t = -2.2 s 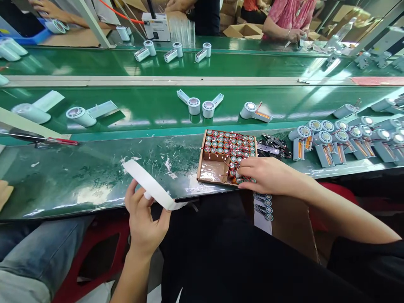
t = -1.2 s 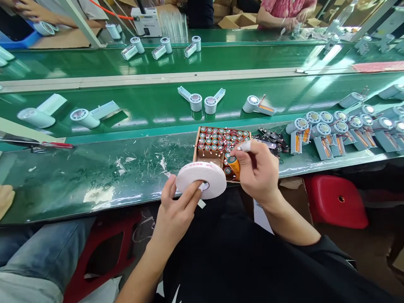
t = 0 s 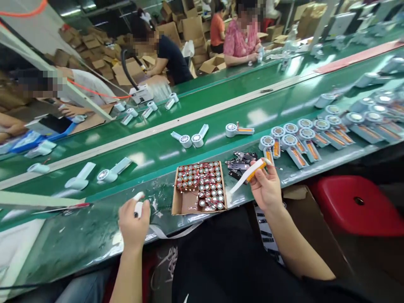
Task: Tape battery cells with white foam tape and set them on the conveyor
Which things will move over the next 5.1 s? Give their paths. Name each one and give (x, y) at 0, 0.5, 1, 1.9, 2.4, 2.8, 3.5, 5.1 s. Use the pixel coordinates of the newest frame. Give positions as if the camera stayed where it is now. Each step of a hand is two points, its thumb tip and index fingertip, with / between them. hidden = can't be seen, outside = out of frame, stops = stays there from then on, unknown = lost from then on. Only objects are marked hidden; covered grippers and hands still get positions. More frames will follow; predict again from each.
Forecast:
white foam tape roll: (136, 205) (131, 229) (131, 229) (131, 229) (131, 229) (131, 229) (131, 229) (135, 207)
orange battery cell: (255, 171) (261, 230) (258, 239) (240, 190) hidden hidden (184, 153) (189, 149)
light blue fan housing: (199, 137) (199, 137) (199, 137) (199, 137) (219, 134) (187, 165) (186, 158) (187, 145)
left hand: (161, 197)/(159, 191) (248, 239)/(234, 205) (238, 277)/(230, 233) (174, 186)/(177, 187) (214, 146)/(215, 143) (175, 174)/(181, 170) (180, 158)/(181, 158) (142, 222)/(137, 214)
right hand: (256, 172)/(261, 162) (270, 232)/(273, 211) (262, 247)/(269, 223) (242, 188)/(248, 176) unknown

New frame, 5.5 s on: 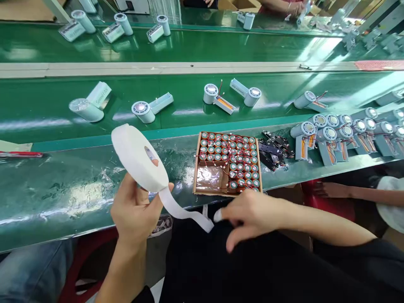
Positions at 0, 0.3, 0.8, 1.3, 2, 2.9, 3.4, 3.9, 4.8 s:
white foam tape roll: (154, 173) (171, 174) (196, 170) (199, 174) (220, 177) (104, 169) stops
orange battery cell: hidden hidden (249, 178) (273, 170) (276, 156) (357, 187) (328, 172) (371, 144) (281, 89)
light blue fan housing: (247, 93) (247, 93) (247, 93) (247, 93) (247, 93) (262, 78) (269, 95) (259, 101) (239, 114)
right hand: (225, 244)/(227, 224) (233, 187)/(240, 184) (264, 176)/(259, 156) (254, 166)/(246, 147) (277, 143)/(281, 131) (351, 186)/(346, 175) (314, 170)/(313, 160) (303, 145)/(296, 130) (254, 109)/(253, 101)

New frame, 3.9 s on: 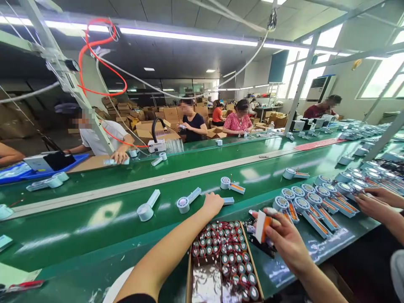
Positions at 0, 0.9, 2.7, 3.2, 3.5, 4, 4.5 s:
white foam tape roll: (120, 286) (120, 286) (136, 298) (168, 272) (160, 284) (183, 283) (190, 284)
orange battery cell: (264, 227) (241, 190) hidden (244, 203) stops
light blue fan housing: (242, 190) (231, 202) (242, 201) stops
right hand: (269, 226)/(265, 213) (240, 197)/(238, 190) unknown

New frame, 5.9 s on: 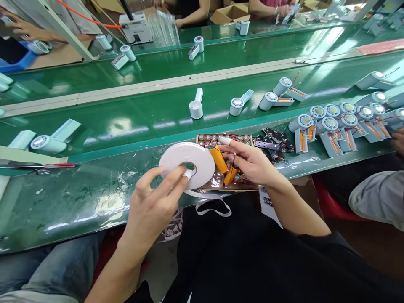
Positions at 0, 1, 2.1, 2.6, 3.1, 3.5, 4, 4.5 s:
white foam tape roll: (187, 165) (148, 182) (141, 190) (141, 190) (141, 190) (141, 190) (145, 187) hidden
orange battery cell: (218, 159) (280, 139) (270, 140) (187, 112) (189, 121) (195, 120) (204, 117) (204, 117)
light blue fan housing: (240, 104) (240, 104) (175, 119) (181, 123) (184, 123) (183, 119) (193, 115) (193, 115)
left hand: (175, 186)/(189, 178) (149, 188)/(148, 181) (165, 127)/(174, 123) (176, 123)/(176, 124) (182, 115)/(179, 114) (184, 114)/(180, 112) (152, 201)/(152, 186) unknown
right hand: (228, 159)/(217, 142) (291, 133)/(296, 125) (270, 143)/(281, 132) (183, 114)/(182, 109) (187, 125)/(184, 124) (183, 128)/(185, 124) (259, 155)/(256, 156) (191, 242)/(188, 242)

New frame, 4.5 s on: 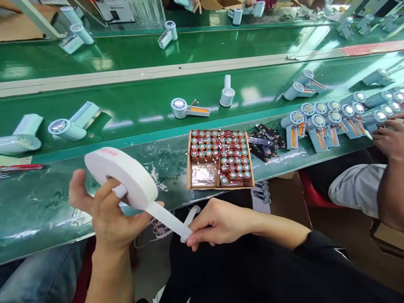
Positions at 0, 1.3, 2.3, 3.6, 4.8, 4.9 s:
white foam tape roll: hidden (187, 185) (130, 190) (172, 176) stops
orange battery cell: hidden (228, 182) (333, 111) (271, 150) (215, 110) (200, 109)
light blue fan housing: (227, 93) (227, 93) (227, 93) (236, 94) (180, 118) (181, 118)
right hand: (188, 250)/(184, 249) (232, 175)/(223, 165) (323, 117)/(325, 108) (268, 153)/(275, 144) (213, 111)/(215, 99) (197, 108)/(196, 97)

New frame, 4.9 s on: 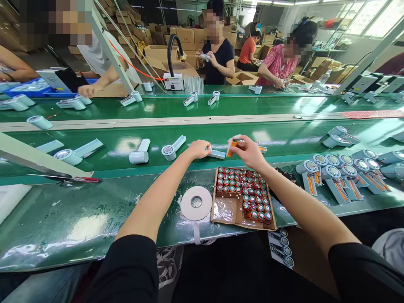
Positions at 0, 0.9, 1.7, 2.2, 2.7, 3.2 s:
white foam tape roll: (196, 203) (197, 201) (159, 211) (156, 220) (188, 222) (206, 226)
orange battery cell: (232, 148) (230, 146) (244, 151) stops
orange battery cell: hidden hidden hidden hidden (278, 206) (247, 214)
light blue fan housing: (213, 153) (223, 145) (242, 150) stops
left hand: (210, 152)/(209, 151) (205, 205)/(203, 195) (153, 235)/(169, 208) (157, 226)/(158, 217) (192, 219)/(193, 220) (216, 227)/(209, 227)
right hand: (230, 148)/(230, 140) (226, 150)/(225, 144) (215, 256)/(213, 245) (265, 222)/(265, 216) (280, 211)/(284, 202) (246, 225)/(242, 206)

